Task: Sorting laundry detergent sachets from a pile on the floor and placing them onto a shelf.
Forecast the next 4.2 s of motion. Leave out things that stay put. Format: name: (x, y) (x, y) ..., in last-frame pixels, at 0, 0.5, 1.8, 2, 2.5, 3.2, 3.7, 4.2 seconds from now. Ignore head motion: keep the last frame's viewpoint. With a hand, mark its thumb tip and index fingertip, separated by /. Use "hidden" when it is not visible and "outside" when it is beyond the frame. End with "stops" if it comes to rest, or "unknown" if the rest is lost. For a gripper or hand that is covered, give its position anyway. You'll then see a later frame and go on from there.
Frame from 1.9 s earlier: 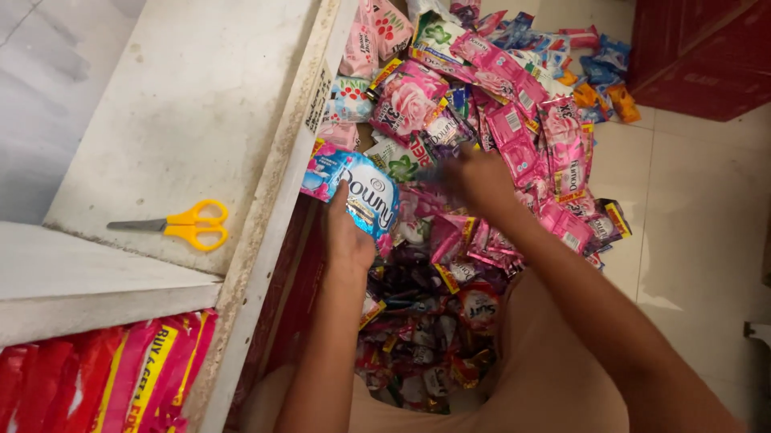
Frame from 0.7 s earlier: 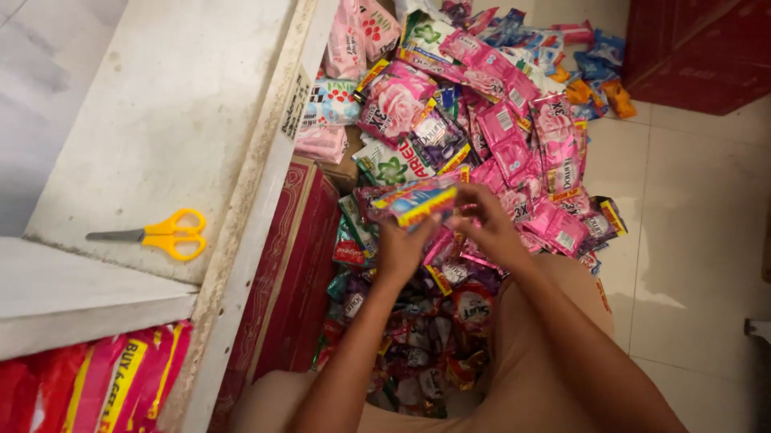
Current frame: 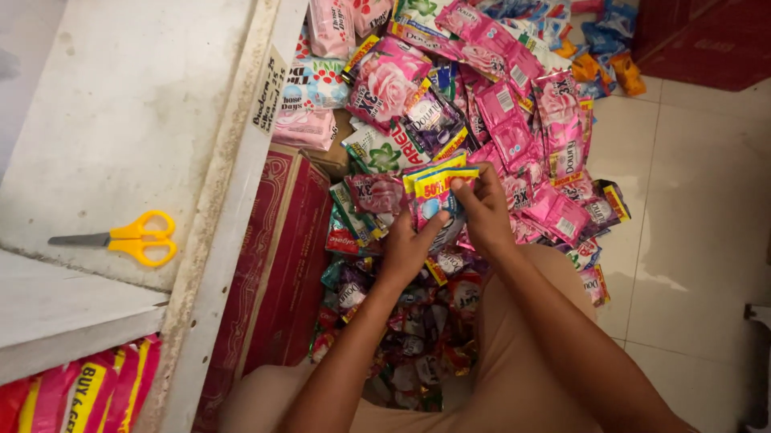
stack of blue Downy sachets: (441, 198) (418, 202) (503, 190) (479, 189) (433, 191) (508, 173) (491, 178) (442, 183)
left hand: (444, 214)/(440, 202) (402, 182)/(405, 177) (350, 170)/(359, 170) (360, 168)/(370, 163) (402, 187)/(404, 164) (407, 197)/(423, 187) (358, 167)/(375, 146) (400, 172)/(414, 155)
right hand: (456, 180)/(461, 172) (428, 215)/(423, 201) (517, 187)/(499, 193) (491, 200)/(479, 171) (450, 203)/(443, 182) (512, 169)/(490, 170) (506, 172)/(494, 173) (451, 197)/(451, 167)

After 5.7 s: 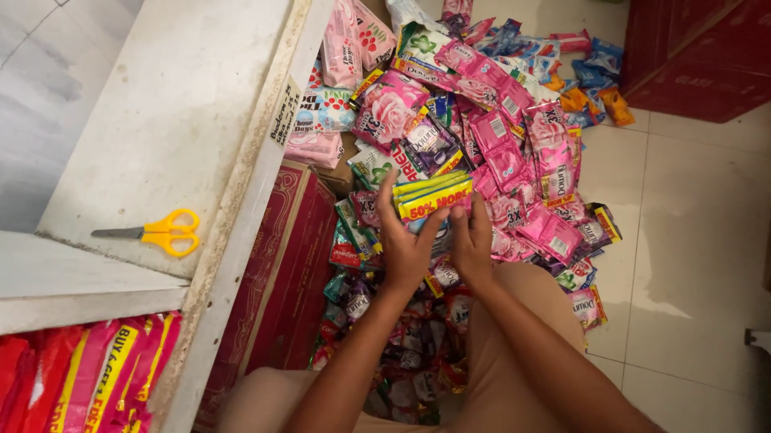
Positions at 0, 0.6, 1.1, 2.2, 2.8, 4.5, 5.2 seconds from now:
stack of blue Downy sachets: (432, 207) (425, 217) (431, 244) hidden outside hidden hidden
left hand: (445, 208)/(393, 175) (427, 208)/(415, 190) (413, 155)/(395, 132) unknown
right hand: (457, 206)/(453, 205) (427, 251)/(434, 226) (472, 309)/(464, 285) unknown

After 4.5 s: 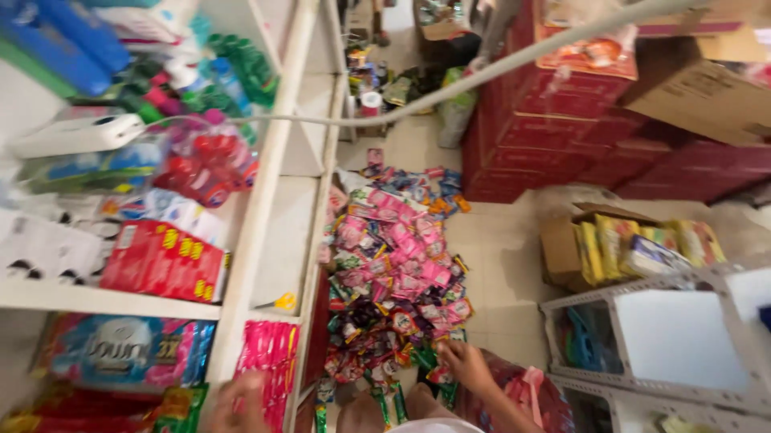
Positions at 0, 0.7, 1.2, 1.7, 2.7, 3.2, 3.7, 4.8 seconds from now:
right hand: (439, 352)/(439, 358) (367, 350)/(346, 330) (468, 369)/(462, 367) (450, 374)/(446, 367) (461, 386)/(459, 379) (481, 393)/(475, 388) (468, 402)/(462, 397) (411, 360)/(404, 348)

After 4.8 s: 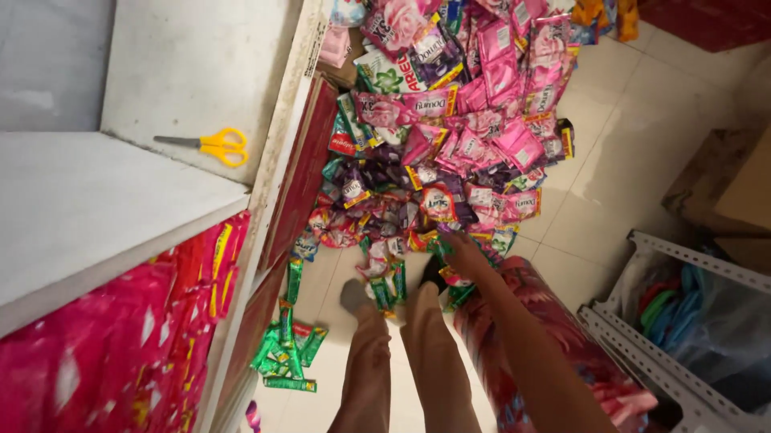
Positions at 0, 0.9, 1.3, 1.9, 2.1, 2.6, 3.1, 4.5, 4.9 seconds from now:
long strip of small purple Downy sachets: (398, 210) (400, 200) (411, 216) (429, 243) (425, 251) (422, 279) (439, 280) (405, 216) (402, 210)
left hand: (389, 353)/(392, 341) (393, 315)/(397, 302) (395, 368)/(396, 354) (397, 378)/(397, 359) (401, 377)/(401, 359) (403, 380)/(401, 361) (405, 380)/(402, 363) (380, 327)/(381, 313) (379, 322)/(379, 310)
right hand: (446, 256)/(442, 235) (432, 226)/(428, 219) (444, 257)/(438, 252) (477, 315)/(475, 309) (472, 334)/(465, 324) (456, 382)/(456, 372) (470, 398)/(473, 387) (448, 263)/(440, 247) (467, 206)/(465, 181)

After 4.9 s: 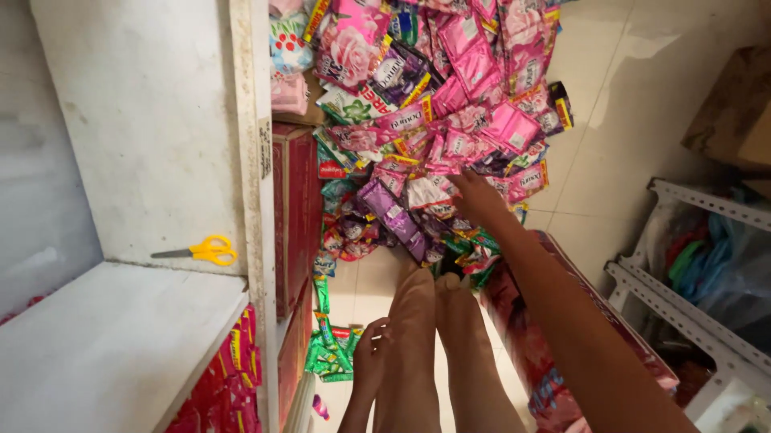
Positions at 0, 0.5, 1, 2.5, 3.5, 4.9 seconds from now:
pink Downy sachet: hidden hidden hidden (433, 157) (496, 255) (406, 164)
pink rose-print sachet pack: (352, 48) (354, 28) hidden hidden hidden hidden
left hand: (389, 335)/(388, 322) (377, 320)/(377, 306) (391, 316)/(389, 306) (400, 308)/(400, 295) (445, 288)/(426, 238) (377, 163)/(407, 134)
right hand: (455, 199)/(448, 173) (358, 105)/(331, 43) (431, 175)/(423, 169) (454, 149)/(476, 130) (532, 259)/(498, 234) (433, 180)/(433, 171)

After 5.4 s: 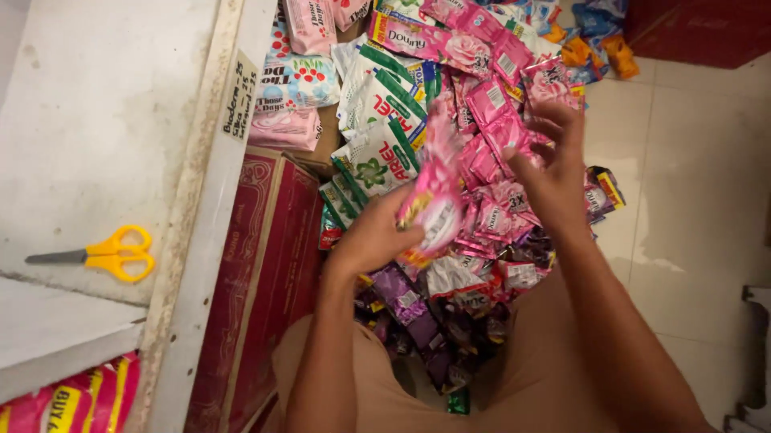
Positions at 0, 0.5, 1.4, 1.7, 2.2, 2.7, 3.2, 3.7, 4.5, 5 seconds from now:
pink Downy sachet: (434, 204) (415, 206) (329, 184) (290, 187) (309, 180) (285, 185) (290, 178) (311, 181) (394, 199) (356, 185)
dark purple Downy sachet strip: hidden hidden (395, 164) (320, 156) (329, 171) (329, 171) (329, 171) (329, 171) hidden hidden
strip of large purple sachets: hidden hidden (386, 241) (386, 241) (405, 214) (384, 172) (353, 108) stops
pink Downy sachet: hidden hidden hidden hidden (379, 269) (379, 269) (390, 259) (388, 259) (404, 218) (364, 208)
left hand: (426, 232)/(433, 192) (401, 202)/(394, 153) (314, 186)/(319, 168) (274, 189)/(275, 167) (287, 186)/(287, 174) (263, 190)/(266, 177) (270, 186)/(277, 177) (283, 182)/(294, 164) (373, 194)/(397, 185) (361, 191)/(355, 168)
right hand: (495, 164)/(512, 130) (428, 205)/(431, 206) (398, 187)/(402, 155) (347, 87)/(355, 78) (414, 218)/(435, 187) unknown

